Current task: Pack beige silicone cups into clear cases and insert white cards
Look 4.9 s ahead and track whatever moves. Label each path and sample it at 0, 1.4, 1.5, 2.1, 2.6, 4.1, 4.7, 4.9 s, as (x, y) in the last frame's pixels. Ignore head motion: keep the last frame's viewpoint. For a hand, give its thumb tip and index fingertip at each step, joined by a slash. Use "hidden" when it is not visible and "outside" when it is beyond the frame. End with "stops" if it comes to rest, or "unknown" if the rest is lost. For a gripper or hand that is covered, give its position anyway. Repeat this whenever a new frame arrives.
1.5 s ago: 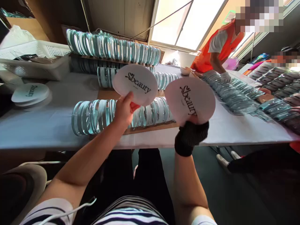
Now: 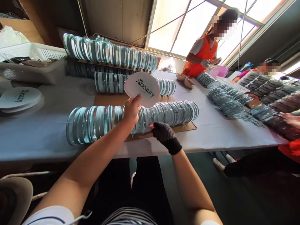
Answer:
stack of white oval cards: (142, 89) (123, 85) (125, 85) (122, 84) (118, 90) (106, 81) (107, 86) (102, 91)
white oval card: hidden hidden hidden hidden hidden hidden (116, 86) (111, 93)
left hand: (142, 93)/(140, 92) (122, 87)/(121, 87) (123, 87)/(122, 87) (123, 87)/(122, 87) (123, 96)/(124, 96) (101, 85)/(100, 81) (105, 90)/(105, 91) (102, 97)/(102, 98)
right hand: (151, 121)/(149, 123) (141, 126)/(144, 124) (144, 126)/(146, 125) (133, 132)/(131, 134) (134, 107)/(134, 92) (121, 129)/(121, 131) (128, 102)/(136, 84) (117, 113)/(121, 92)

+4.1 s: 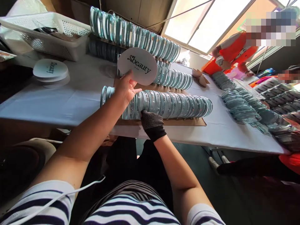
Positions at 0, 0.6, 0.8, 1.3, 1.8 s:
stack of white oval cards: (137, 66) (143, 70) (138, 75) (122, 58) (122, 64)
white oval card: hidden (151, 72) (146, 77) (162, 85) (131, 116)
left hand: (134, 69)/(130, 64) (141, 74)/(138, 76) (137, 80)/(135, 81) (119, 65)/(118, 62) (114, 63)/(114, 59)
right hand: (142, 115)/(140, 116) (158, 89)/(169, 73) (148, 98)/(156, 78) (168, 104)/(171, 92) (133, 123)/(134, 107)

